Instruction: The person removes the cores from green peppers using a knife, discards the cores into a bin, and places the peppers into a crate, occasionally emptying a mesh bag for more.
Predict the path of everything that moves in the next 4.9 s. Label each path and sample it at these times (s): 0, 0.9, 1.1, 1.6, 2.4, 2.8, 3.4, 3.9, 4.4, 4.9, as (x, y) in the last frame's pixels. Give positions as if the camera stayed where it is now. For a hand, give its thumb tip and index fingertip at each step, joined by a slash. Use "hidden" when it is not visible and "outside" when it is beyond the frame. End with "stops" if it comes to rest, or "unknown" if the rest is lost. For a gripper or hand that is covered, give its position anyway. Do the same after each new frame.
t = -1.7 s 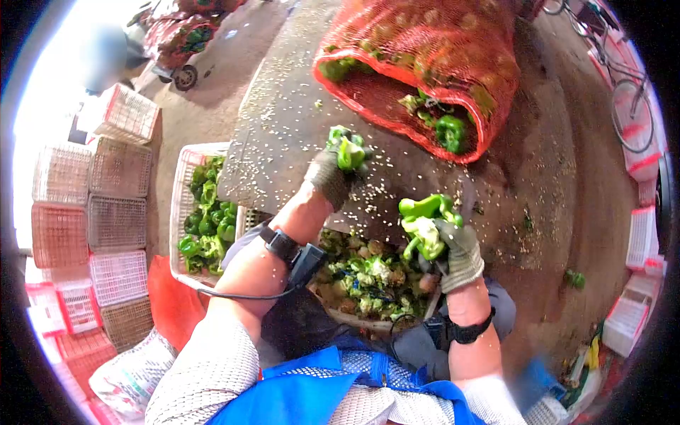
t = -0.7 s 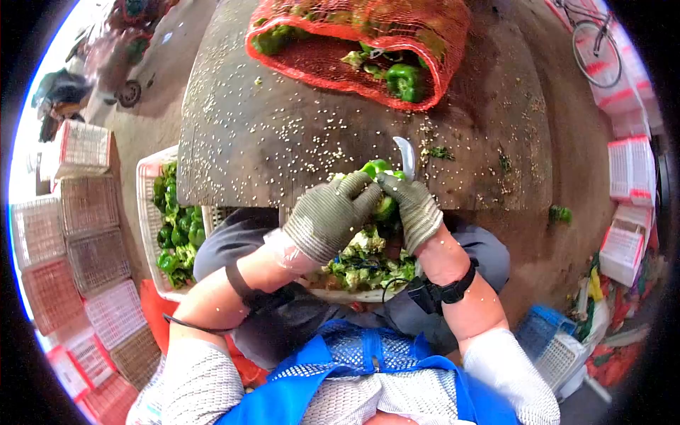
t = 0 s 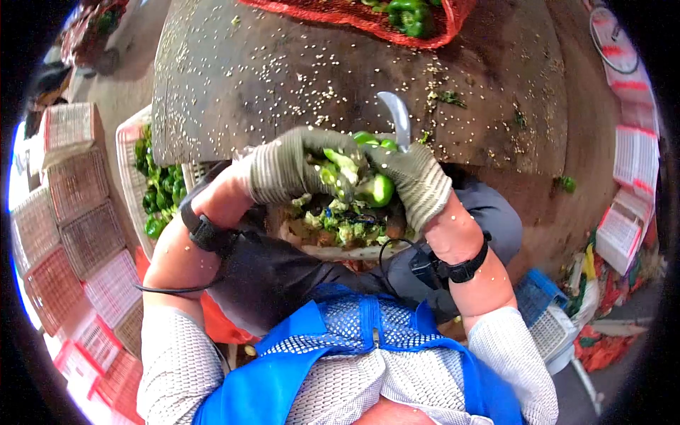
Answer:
curved knife: (401, 125) (375, 165) (407, 141) (499, 127) (455, 136) (445, 125) (413, 127) (372, 138) (376, 156) (335, 145)
green pepper half: (363, 170) (162, 159) (112, 189) hidden hidden hidden hidden hidden hidden hidden
green bell pepper: hidden hidden hidden hidden hidden hidden (301, 90) (317, 96) (344, 135) (322, 78)
left hand: (348, 191)/(364, 164) (166, 192)/(159, 168) (120, 193)/(99, 170) (428, 231)/(437, 232) outside outside (322, 93)/(294, 50) (345, 144)/(292, 62) (350, 185)/(353, 97) (288, 72)/(287, 41)
right hand: (364, 148)/(356, 146) (400, 133)/(350, 131) (405, 163)/(362, 154) (459, 145)/(443, 110) (429, 153)/(427, 122) (420, 140)/(410, 132) (384, 152)/(377, 142) (343, 174)/(334, 155) (336, 179)/(328, 164) (308, 174)/(302, 168)

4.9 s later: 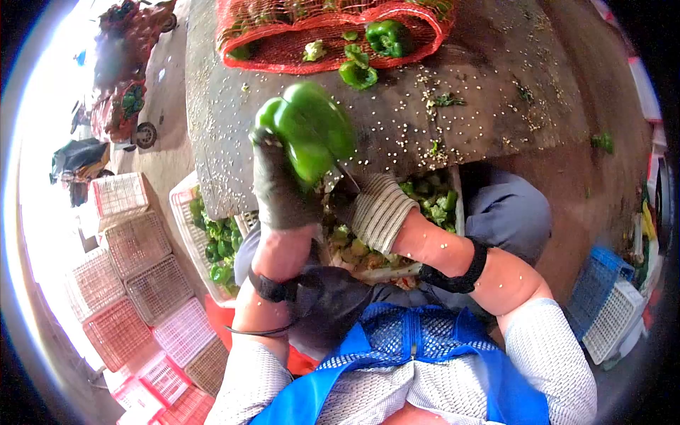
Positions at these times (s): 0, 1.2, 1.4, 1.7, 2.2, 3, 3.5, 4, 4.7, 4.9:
curved knife: (347, 176) (398, 151) (406, 142) (433, 119) (299, 148) (193, 186) (258, 191) (321, 113) (376, 129) (380, 125)
green bell pepper: (306, 130) (358, 156) (356, 163) (354, 168) (242, 181) (191, 312) (144, 223) (280, 136) (356, 133) (353, 129)
green pepper half: hidden hidden hidden hidden (392, 150) (196, 223) hidden hidden hidden hidden
left hand: (273, 137)/(275, 107) (364, 181)/(349, 121) (317, 157)/(354, 127) (298, 143)/(329, 133) (294, 193)/(294, 159) (187, 334)/(163, 226) (131, 252)/(135, 179) (269, 165)/(249, 136) (346, 120)/(365, 121) (362, 158)/(356, 121)
right hand: (329, 206)/(325, 202) (362, 189)/(382, 132) (374, 179)/(385, 133) (398, 185)/(398, 116) (404, 145)/(382, 134) (226, 227)/(236, 202) (238, 185)/(253, 179) (297, 144)/(304, 92) (340, 159)/(355, 121) (346, 168)/(361, 110)

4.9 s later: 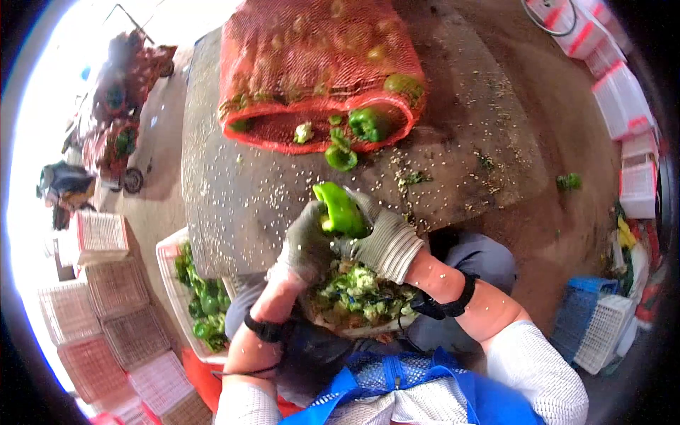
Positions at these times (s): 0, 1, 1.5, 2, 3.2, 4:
curved knife: (361, 206) (380, 193) (372, 185) (362, 272) (420, 191) (407, 219)
red mesh bag of peppers: (321, 72) (321, 72) (321, 72) (321, 72) (321, 72) (337, 57)
green bell pepper: (340, 210) (360, 235) (348, 230) (178, 319) hidden hidden
left hand: (348, 235)/(342, 204) (310, 227)/(301, 203) (330, 264)/(322, 220) (202, 335)/(175, 312) (289, 113)/(291, 97) (298, 193)/(303, 137)
right hand: (335, 242)/(346, 193) (356, 227)/(361, 181) (355, 213)/(361, 179) (346, 258)/(327, 226) (392, 207)/(385, 202) (389, 242)/(380, 233)

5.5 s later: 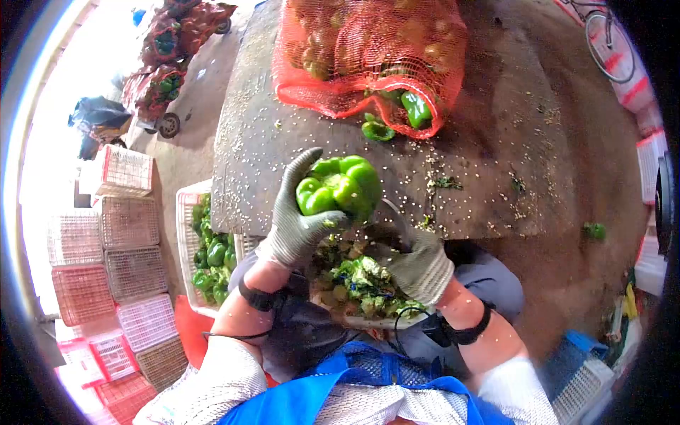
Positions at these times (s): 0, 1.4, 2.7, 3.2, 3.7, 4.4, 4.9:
curved knife: (399, 218) (348, 217) (412, 231) (417, 198) hidden hidden (392, 225)
large green bell pepper: (340, 188) (334, 169) (373, 229) (356, 231) (377, 225) (374, 223) (363, 228)
large green pepper half: hidden hidden hidden hidden (254, 184) (174, 268) hidden
left hand: (349, 221)/(318, 152) (309, 175)/(291, 129) (368, 265)/(374, 193) (312, 236)/(356, 202) (212, 175)/(266, 156) (173, 259)/(153, 253) (307, 217)/(334, 236)
right hand: (371, 246)/(370, 221) (347, 233)/(348, 239) (369, 265)/(396, 209) (392, 239)/(381, 214) (384, 246)/(394, 203) (391, 241)/(382, 236) (352, 260)/(364, 211)

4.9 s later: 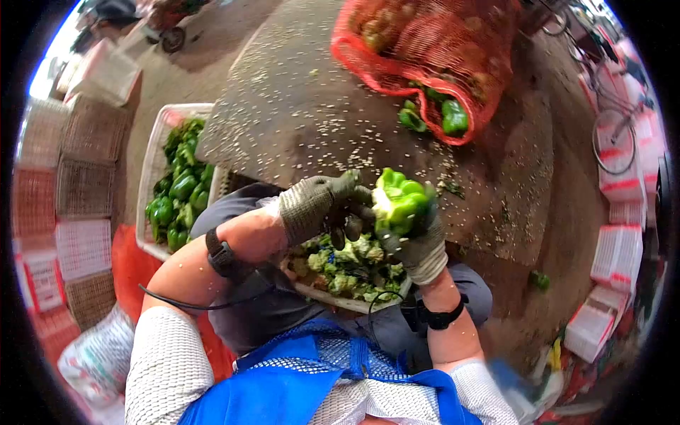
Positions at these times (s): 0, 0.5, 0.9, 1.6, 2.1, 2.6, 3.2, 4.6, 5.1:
curved knife: (429, 207) (402, 228) (439, 192) (434, 210) (410, 205) (407, 206) (409, 211) (418, 219) (436, 188)
large green bell pepper: (399, 202) (397, 210) (407, 167) (406, 219) (387, 213) (382, 234) (387, 222) (384, 236) (398, 198)
left hand: (356, 172)/(370, 201) (408, 207)/(408, 210) (405, 185)/(405, 156) (395, 263)/(409, 243) (395, 246)/(400, 238) (362, 272)/(385, 266) (380, 239)/(388, 233) (355, 283)/(377, 278) (377, 231)/(383, 204)
right hand: (378, 230)/(406, 187) (377, 239)/(411, 188) (399, 228)/(438, 162) (390, 236)/(408, 191) (374, 224)/(384, 192) (370, 239)/(388, 196) (368, 243)/(381, 195) (379, 249)/(376, 209) (409, 195)/(415, 173)

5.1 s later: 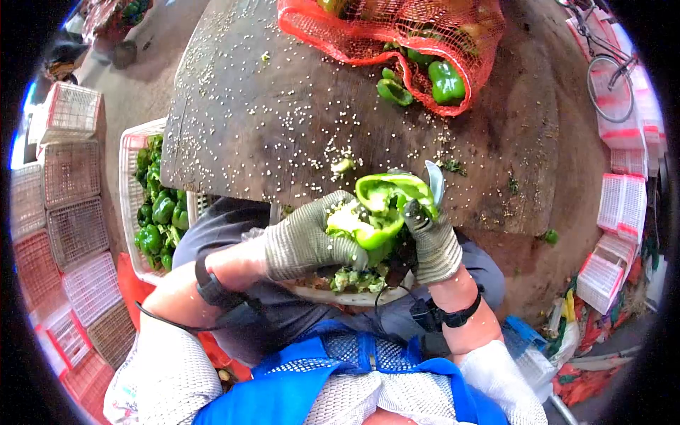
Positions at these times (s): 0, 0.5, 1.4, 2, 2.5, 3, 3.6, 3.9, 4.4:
curved knife: (436, 187) (430, 165) (436, 250) (344, 279) (244, 310) (349, 261) (491, 197) (496, 170) (486, 181)
red mesh bag of peppers: (402, 42) (402, 42) (402, 42) (402, 42) (402, 42) (402, 42) (402, 42) outside outside
large green bell pepper: (389, 208) (392, 171) (456, 194) (307, 289) (117, 293) hidden hidden hidden hidden
pale pepper core: (344, 220) (362, 173) (330, 176) hidden hidden hidden hidden hidden hidden
left hand: (367, 261)/(371, 217) (391, 184)/(374, 163) (348, 192)/(341, 182) (263, 310)/(285, 265) (96, 290)/(102, 271) (255, 317)/(270, 299) (396, 118)/(406, 114) (384, 49)/(386, 48) outside
right hand: (402, 205)/(407, 166) (405, 164)/(384, 156) (463, 186)/(442, 184) (290, 307)/(302, 264) (226, 331)/(210, 295) (288, 282)/(283, 246) (464, 228)/(450, 203) (478, 195)/(464, 179) (475, 203)/(462, 189)

